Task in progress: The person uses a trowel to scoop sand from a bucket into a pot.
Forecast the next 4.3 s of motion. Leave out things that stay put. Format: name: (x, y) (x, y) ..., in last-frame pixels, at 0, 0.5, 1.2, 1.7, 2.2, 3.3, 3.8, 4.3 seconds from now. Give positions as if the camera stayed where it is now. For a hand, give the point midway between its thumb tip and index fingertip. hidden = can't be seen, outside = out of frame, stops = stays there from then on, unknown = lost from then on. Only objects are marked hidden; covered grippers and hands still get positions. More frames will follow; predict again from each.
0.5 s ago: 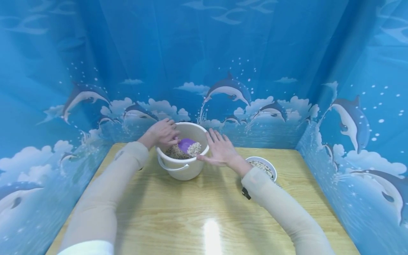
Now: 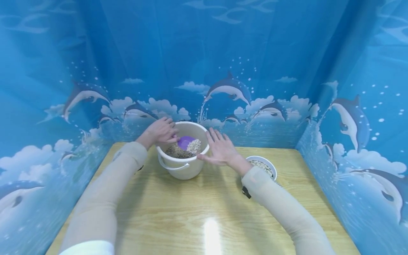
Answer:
purple plastic trowel: (183, 142) (183, 142) (185, 141) (186, 141) (191, 141) (202, 145) (210, 146) (219, 150)
left hand: (176, 137) (176, 137) (177, 136) (178, 136) (183, 137) (194, 140) (205, 141) (213, 144)

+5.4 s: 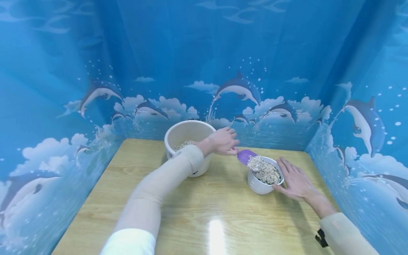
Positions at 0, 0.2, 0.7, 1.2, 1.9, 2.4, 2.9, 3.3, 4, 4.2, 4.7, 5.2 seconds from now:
purple plastic trowel: (243, 156) (246, 157) (251, 159) (253, 160) (254, 162) (255, 162) (255, 161) (255, 161) (260, 160) (260, 159) (262, 157) (264, 158)
left hand: (236, 149) (240, 150) (245, 151) (247, 152) (249, 154) (250, 154) (250, 154) (250, 153) (254, 153) stops

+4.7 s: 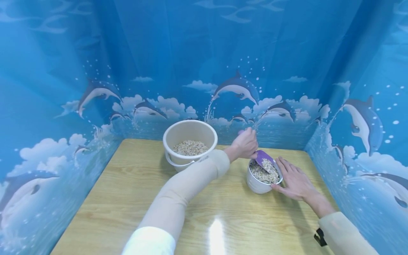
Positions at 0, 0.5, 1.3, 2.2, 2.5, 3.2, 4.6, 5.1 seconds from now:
purple plastic trowel: (261, 157) (263, 157) (265, 156) (255, 153) (250, 152) (235, 150) (199, 141) (191, 139)
left hand: (252, 151) (255, 151) (257, 148) (244, 143) (239, 143) (224, 142) (186, 135) (178, 135)
right hand: (273, 172) (273, 172) (273, 172) (273, 172) (274, 172) (273, 172) (270, 170) (256, 162)

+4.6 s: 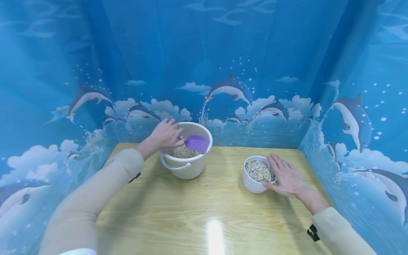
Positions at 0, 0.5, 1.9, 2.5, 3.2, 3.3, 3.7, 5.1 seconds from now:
purple plastic trowel: (194, 142) (186, 141) (182, 141) (183, 141) (183, 142) (183, 142) (184, 143) (188, 149)
left hand: (181, 137) (173, 137) (172, 134) (172, 134) (174, 134) (175, 134) (177, 135) (183, 142)
right hand: (265, 169) (251, 162) (208, 147) unknown

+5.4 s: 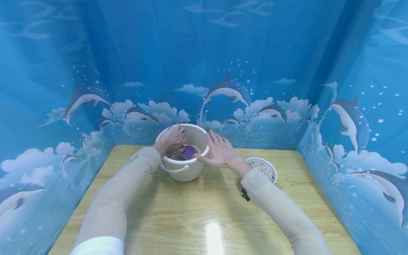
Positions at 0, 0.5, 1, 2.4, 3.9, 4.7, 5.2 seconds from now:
purple plastic trowel: (187, 151) (187, 151) (189, 152) (187, 148) (184, 144) (188, 142) (191, 143)

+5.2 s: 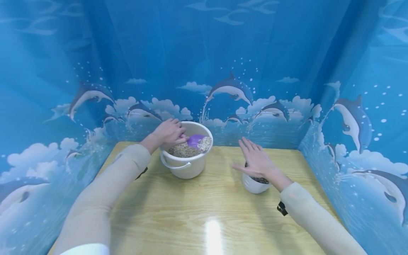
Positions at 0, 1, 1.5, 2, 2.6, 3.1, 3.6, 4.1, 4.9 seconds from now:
purple plastic trowel: (193, 141) (204, 143) (214, 145) (220, 147) (226, 147) (232, 149) (239, 150) stops
left hand: (184, 137) (195, 138) (206, 141) (214, 141) (219, 142) (225, 143) (231, 144) stops
right hand: (235, 153) (253, 163) unknown

